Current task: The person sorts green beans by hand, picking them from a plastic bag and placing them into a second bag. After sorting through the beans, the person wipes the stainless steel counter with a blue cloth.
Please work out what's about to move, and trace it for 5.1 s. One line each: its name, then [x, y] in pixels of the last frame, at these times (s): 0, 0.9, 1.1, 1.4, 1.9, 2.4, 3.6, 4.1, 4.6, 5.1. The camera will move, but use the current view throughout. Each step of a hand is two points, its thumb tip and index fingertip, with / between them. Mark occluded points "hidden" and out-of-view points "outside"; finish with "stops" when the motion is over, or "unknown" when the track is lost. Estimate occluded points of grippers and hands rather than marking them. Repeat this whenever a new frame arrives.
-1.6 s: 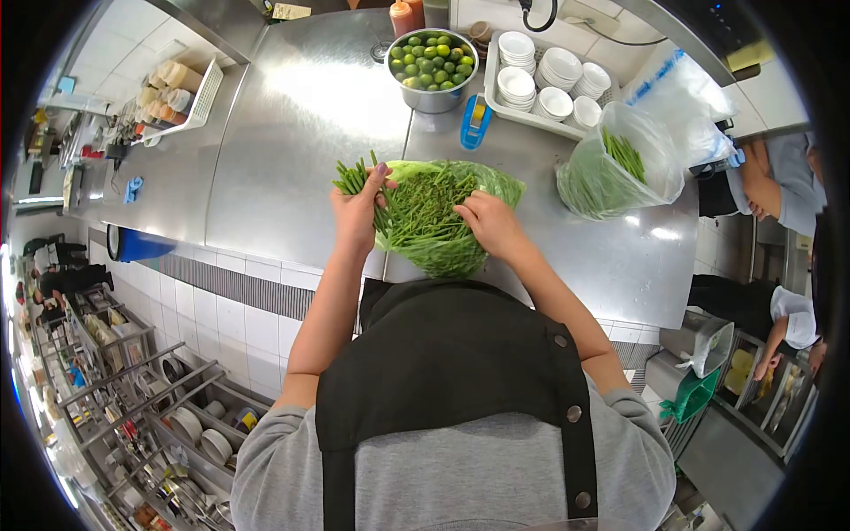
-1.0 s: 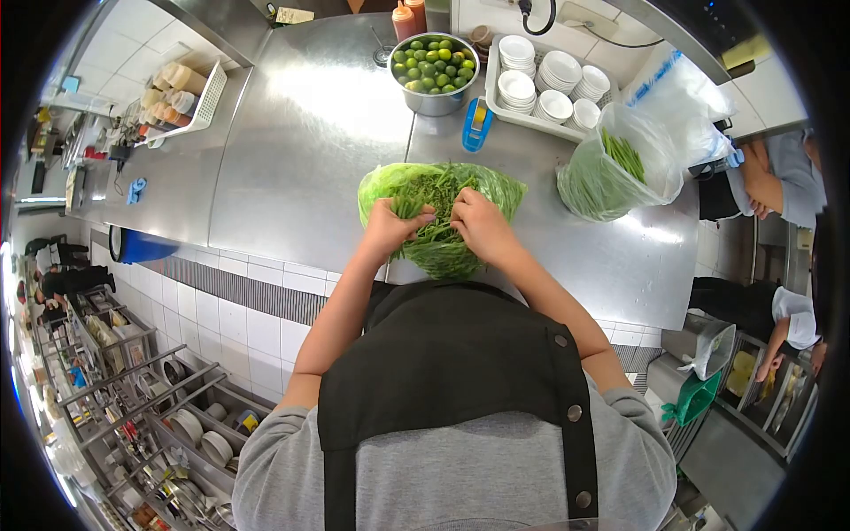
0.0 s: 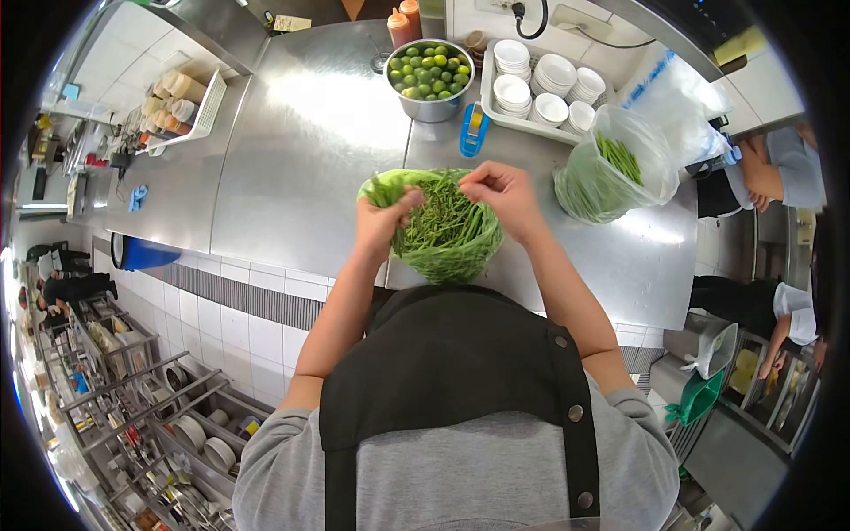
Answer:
bunch of green beans: [386, 203] [378, 204] [383, 208] [393, 218] [405, 216] [410, 212] [380, 204] [393, 215] [416, 214] [377, 196]
left hand: [418, 194]/[413, 190] [394, 182]/[393, 183] [395, 189]/[395, 193] [417, 205]/[410, 209] [436, 213]/[435, 205] [440, 210]/[439, 206] [395, 181]/[397, 180] [425, 206]/[418, 204] [448, 219]/[438, 213] [383, 175]/[383, 175]
right hand: [459, 196]/[460, 195] [431, 216]/[432, 220] [447, 213]/[455, 220] [466, 236]/[467, 234] [455, 215]/[462, 207] [440, 198]/[446, 195] [474, 178]/[461, 188] [465, 232]/[463, 230] [465, 190]/[466, 197] [425, 221]/[435, 196]

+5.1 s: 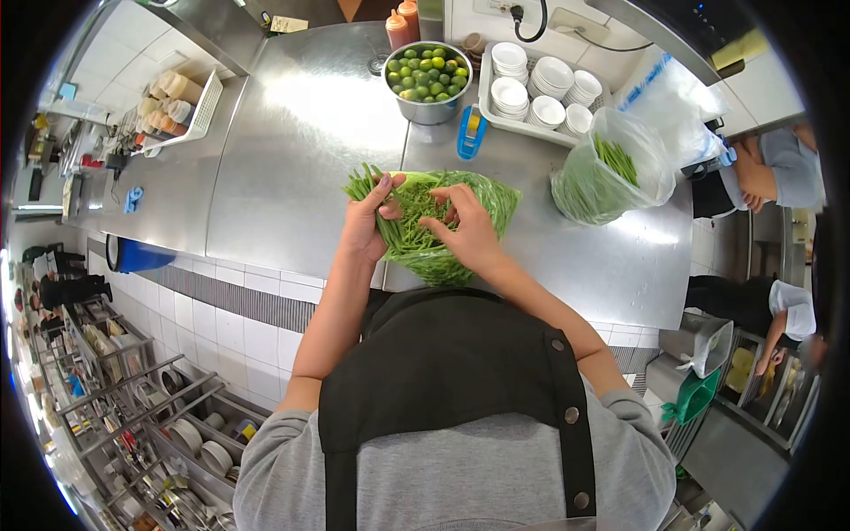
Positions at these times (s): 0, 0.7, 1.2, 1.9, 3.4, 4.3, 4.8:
bunch of green beans: [376, 198] [379, 206] [395, 222] [422, 212] [404, 222] [400, 208] [376, 196]
left hand: [382, 177]/[382, 178] [388, 181]/[389, 184] [414, 196]/[411, 206] [454, 208]/[452, 205] [427, 201]/[426, 208] [427, 187]/[421, 185] [385, 169]/[380, 170]
right hand: [424, 223]/[434, 198] [439, 222]/[438, 221] [473, 208]/[467, 195] [458, 195]/[458, 199] [473, 225]/[466, 218] [458, 202]/[465, 205] [429, 224]/[433, 225]

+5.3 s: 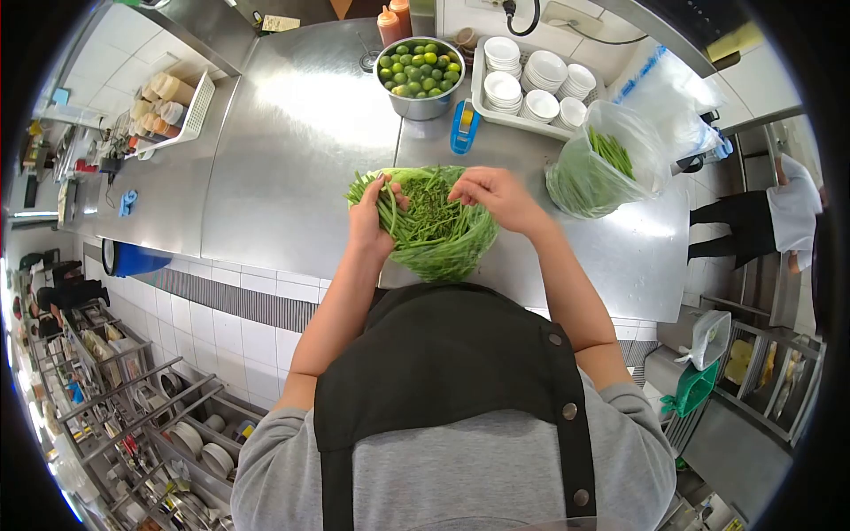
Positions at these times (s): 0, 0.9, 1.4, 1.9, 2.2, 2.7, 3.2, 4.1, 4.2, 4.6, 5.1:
bunch of green beans: [380, 200] [401, 212] [411, 220] [405, 219] [386, 209] [393, 215] [383, 211] [421, 212] [422, 212] [382, 202] [372, 202]
left hand: [381, 173]/[388, 177] [429, 195]/[429, 190] [444, 217]/[441, 215] [434, 206]/[434, 208] [396, 177]/[401, 179] [410, 189]/[407, 190] [386, 181]/[390, 186] [447, 219]/[439, 210] [446, 216]/[438, 208] [409, 182]/[403, 179] [388, 177]/[383, 175]
right hand: [460, 193]/[455, 198] [442, 204]/[449, 200] [440, 204]/[441, 204] [456, 185]/[468, 192] [434, 222]/[433, 230] [445, 197]/[450, 200] [464, 208]/[469, 203] [452, 210]/[455, 205] [451, 208]/[454, 204] [453, 199]/[455, 191] [442, 197]/[450, 201]

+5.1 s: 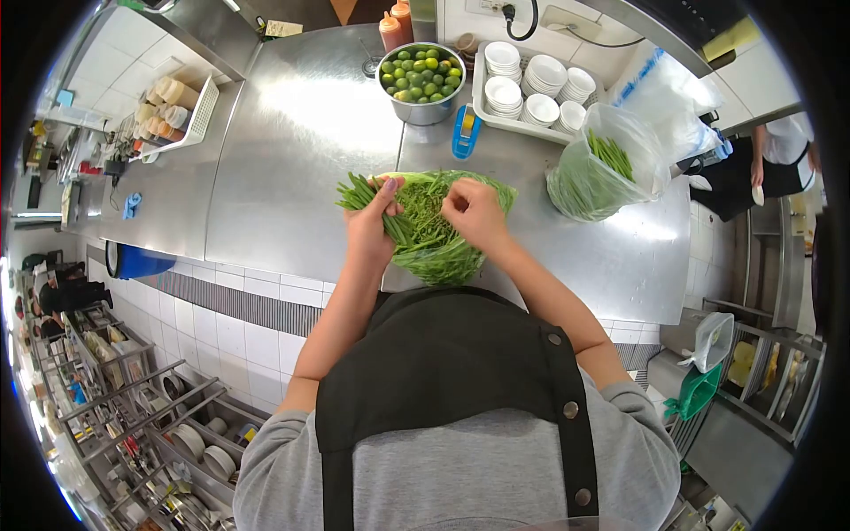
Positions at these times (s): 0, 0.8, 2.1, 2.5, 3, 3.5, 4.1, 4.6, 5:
bunch of green beans: [375, 206] [405, 220] [383, 208] [406, 229] [414, 225] [417, 208] [405, 214] [381, 202] [382, 212]
left hand: [390, 181]/[385, 179] [437, 218]/[431, 210] [392, 182]/[393, 180] [416, 206]/[421, 208] [447, 224]/[446, 217] [447, 209]/[443, 206] [414, 197]/[411, 195] [399, 178]/[393, 173] [383, 192]/[390, 188]
right hand: [443, 201]/[452, 204] [460, 213]/[467, 210] [444, 207]/[453, 214] [477, 204]/[477, 205] [461, 205]/[466, 202] [451, 202]/[457, 200] [461, 204]/[467, 204] [438, 217]/[437, 221] [445, 210]/[439, 209]

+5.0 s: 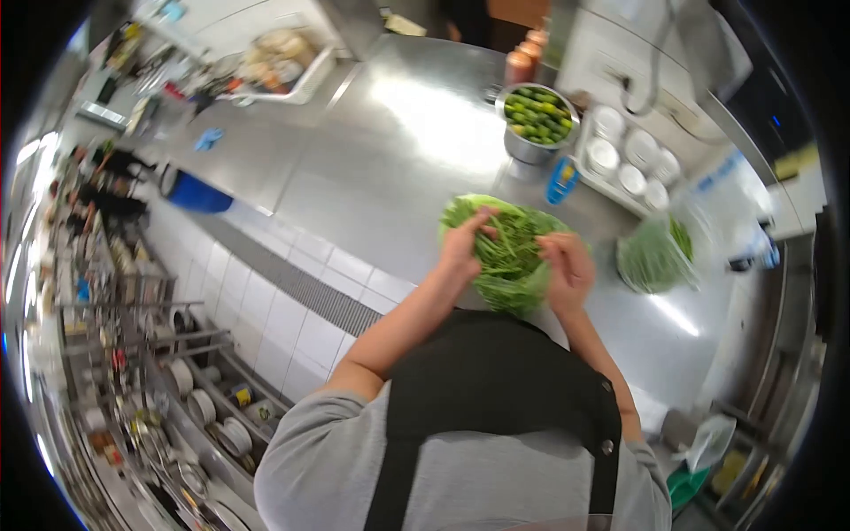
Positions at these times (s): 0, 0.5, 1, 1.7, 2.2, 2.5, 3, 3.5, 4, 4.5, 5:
bunch of green beans: [477, 228] [500, 301] [612, 266] [682, 238] hidden hidden hidden hidden hidden hidden hidden
blue cloth: [209, 138] [209, 138] [209, 138] [209, 138] [209, 138] [209, 138] [209, 138] [204, 139] [247, 152] [278, 182] [295, 191]
left hand: [484, 210]/[490, 210] [512, 332]/[516, 317] [538, 316]/[536, 317] [505, 272]/[506, 277] [482, 271]/[485, 274] [325, 181]/[329, 179] [246, 154]/[240, 155] [223, 135]/[215, 134] [264, 162]/[265, 158] [301, 181]/[302, 175] [293, 183]/[294, 167]
right hand: [546, 244]/[540, 242] [497, 331]/[473, 287] [613, 247]/[603, 254] [679, 247]/[697, 253] [629, 188]/[631, 200] [445, 204]/[453, 216] [327, 226]/[324, 189] [314, 206]/[339, 181] [312, 200]/[329, 186] [306, 156]/[312, 166] [332, 196]/[336, 192]

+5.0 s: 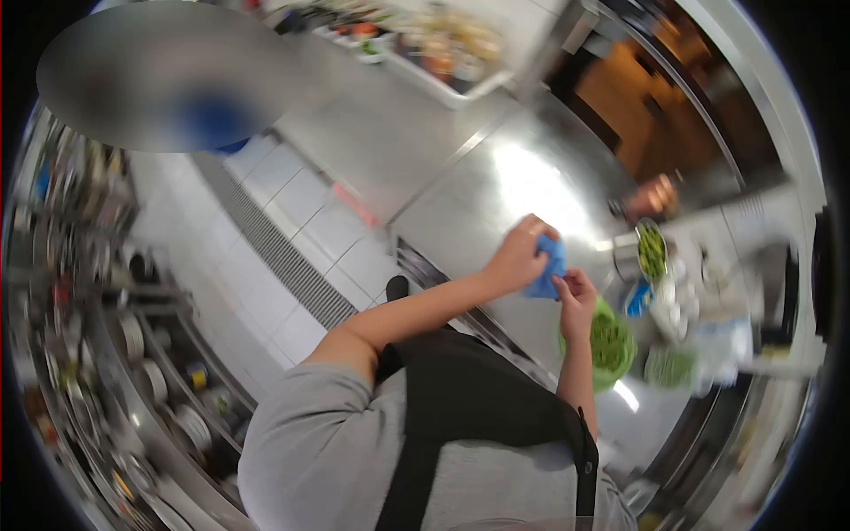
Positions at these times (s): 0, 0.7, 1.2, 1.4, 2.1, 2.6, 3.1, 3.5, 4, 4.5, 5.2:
blue cloth: [546, 265] [643, 448] [611, 406] [620, 407] [662, 436] [678, 433] [683, 406] [685, 407] [664, 461] [693, 396] [666, 393]
left hand: [542, 253]/[551, 238] [559, 391]/[561, 384] [588, 377]/[622, 339] [590, 372]/[623, 336] [648, 331]/[669, 312] [646, 364]/[663, 348] [639, 360]/[654, 345] [642, 363]/[655, 350] [641, 359]/[653, 346] [625, 374]/[638, 361] [647, 402]/[658, 398]
right hand: [554, 278]/[558, 275] [641, 450]/[640, 448] [594, 403]/[611, 393] [607, 408]/[620, 395] [657, 432]/[666, 426] [672, 426]/[678, 421] [684, 393]/[690, 390] [687, 399]/[692, 405] [667, 456]/[659, 461] [687, 386]/[693, 383] [665, 379]/[666, 380]

